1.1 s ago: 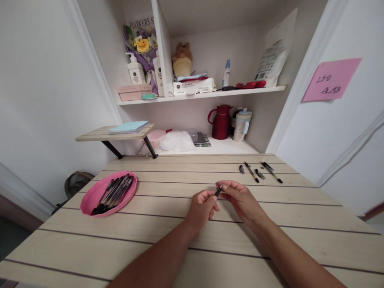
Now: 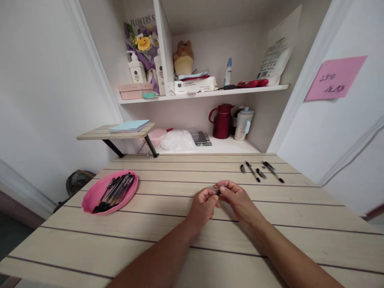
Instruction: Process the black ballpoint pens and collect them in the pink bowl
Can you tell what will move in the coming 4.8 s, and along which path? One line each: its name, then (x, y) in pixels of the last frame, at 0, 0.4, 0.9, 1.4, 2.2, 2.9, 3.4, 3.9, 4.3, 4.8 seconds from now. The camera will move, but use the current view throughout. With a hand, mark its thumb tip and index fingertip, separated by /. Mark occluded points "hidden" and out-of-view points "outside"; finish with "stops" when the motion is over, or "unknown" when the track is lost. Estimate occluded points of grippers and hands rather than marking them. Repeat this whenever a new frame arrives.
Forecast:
black ballpoint pen: (214, 197) (215, 196) (214, 194) (211, 195) (212, 196) (214, 197) (213, 196) (211, 193) (170, 168) (136, 180)
clear and black pen cap: (242, 169) (242, 169) (242, 169) (237, 170) (230, 173) (221, 183) (220, 183) (217, 181) (173, 157) hidden
left hand: (218, 197)/(217, 199) (217, 197)/(216, 198) (216, 194)/(215, 197) (211, 190)/(215, 194) (214, 193)/(218, 195) (217, 199)/(218, 197) (216, 200)/(216, 198) (214, 196)/(213, 194) (172, 168)/(173, 170) unknown

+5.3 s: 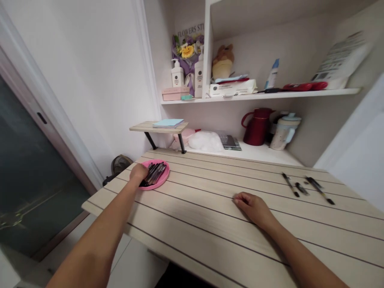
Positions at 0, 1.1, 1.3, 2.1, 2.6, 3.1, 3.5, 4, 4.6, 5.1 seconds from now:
black ballpoint pen: (290, 185) (261, 184) (233, 188) (232, 193) (240, 199) (247, 203) stops
small silver pen tip cone: hidden (292, 173) (292, 173) (273, 178) (260, 182) (265, 185) (263, 189) stops
left hand: (148, 170)/(146, 173) (235, 185)/(235, 184) (227, 180)/(230, 182) (234, 182)/(237, 184) (246, 191)/(248, 194) (252, 201)/(256, 203) (253, 202)/(257, 205) (252, 202)/(255, 204) (254, 203)/(261, 210) (254, 203)/(260, 205)
right hand: (236, 202)/(235, 204) (266, 189)/(274, 198) (243, 197)/(251, 207) (285, 176)/(280, 178) (258, 187)/(258, 187) (266, 187)/(264, 183) (262, 189)/(259, 185) (260, 193)/(255, 194) (259, 193)/(263, 202) (263, 193)/(258, 192)

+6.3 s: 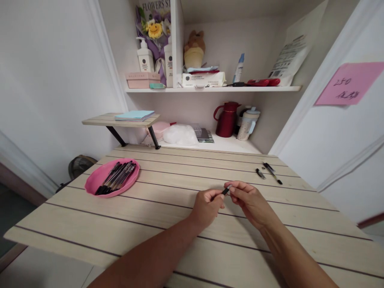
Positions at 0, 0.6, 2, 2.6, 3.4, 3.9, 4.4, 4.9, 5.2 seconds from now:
black ballpoint pen: (217, 198) (217, 196) (213, 193) (215, 192) (215, 192) (201, 178) (157, 177) (108, 176) hidden
clear and black pen cap: (260, 174) (260, 174) (243, 169) (224, 178) (223, 181) (204, 167) hidden hidden hidden
small silver pen tip cone: (229, 188) (229, 187) (221, 181) hidden hidden hidden hidden hidden hidden
left hand: (222, 196)/(228, 197) (221, 196)/(227, 198) (216, 189)/(220, 195) (217, 193)/(221, 195) (218, 194)/(224, 201) (204, 178)/(207, 176) unknown
right hand: (229, 188)/(226, 186) (228, 188)/(225, 185) (239, 172)/(242, 174) (221, 182)/(220, 180) (220, 185)/(220, 189) (213, 195)/(217, 200) (211, 200)/(215, 204) (211, 199)/(212, 203) (219, 188)/(220, 192)

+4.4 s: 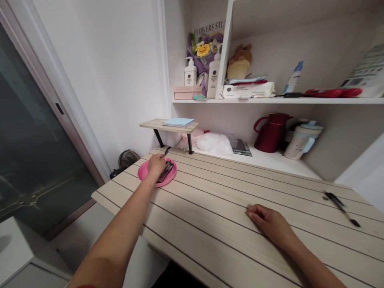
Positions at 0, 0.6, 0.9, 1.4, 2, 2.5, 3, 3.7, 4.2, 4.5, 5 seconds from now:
black ballpoint pen: (195, 177) (154, 168) hidden hidden hidden hidden hidden hidden hidden hidden hidden
black ballpoint pen: (343, 210) (343, 210) (343, 210) (348, 206) (255, 203) (256, 205) (268, 217) (268, 220) (270, 216) stops
small silver pen tip cone: (325, 198) (325, 198) (325, 198) (325, 198) (325, 198) (310, 196) (289, 194) (283, 202) stops
right hand: (250, 214)/(254, 221) (250, 213)/(250, 218) (261, 204)/(261, 209) (350, 208)/(352, 215) (266, 207)/(268, 215) (314, 195)/(306, 196) (292, 192)/(287, 193) (283, 201)/(278, 199) (284, 203)/(278, 202) (284, 203)/(281, 205) (283, 203)/(278, 203)

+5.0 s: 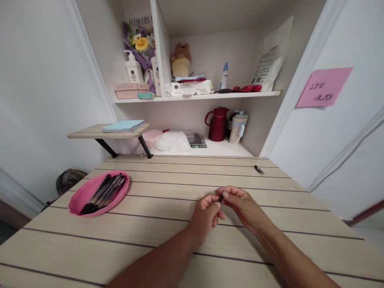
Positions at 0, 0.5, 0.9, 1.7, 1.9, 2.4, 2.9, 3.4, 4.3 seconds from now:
clear and black pen cap: (259, 170) (259, 170) (259, 170) (250, 169) (236, 168) (228, 179) (224, 191) (226, 192) (226, 195)
small silver pen tip cone: (223, 194) (221, 195) (221, 192) (218, 187) (218, 188) (220, 192) hidden hidden hidden
right hand: (223, 194)/(221, 194) (223, 195)/(222, 194) (223, 193)/(220, 192) (250, 171)/(251, 171) (236, 172)/(238, 172) (227, 180)/(226, 178) (223, 192)/(224, 191) (224, 193)/(228, 196) (222, 196)/(225, 201)

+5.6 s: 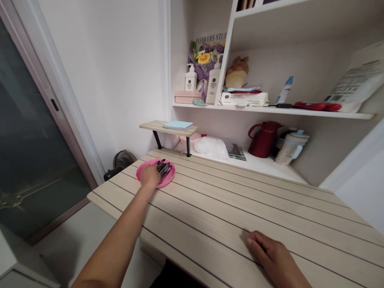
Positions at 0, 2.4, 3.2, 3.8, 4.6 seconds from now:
pink bowl: (156, 173) (156, 173) (156, 173) (156, 173) (206, 188)
bunch of black ballpoint pens: (163, 170) (163, 170) (163, 170) (160, 172) (209, 190)
left hand: (157, 172)/(158, 169) (202, 192)/(205, 178) (160, 180)/(158, 175) (167, 173)/(156, 168) (213, 197)/(201, 173)
right hand: (248, 242)/(256, 255) (270, 228)/(271, 227) (215, 243)/(217, 251) (170, 176)/(169, 179) (220, 201)/(219, 201)

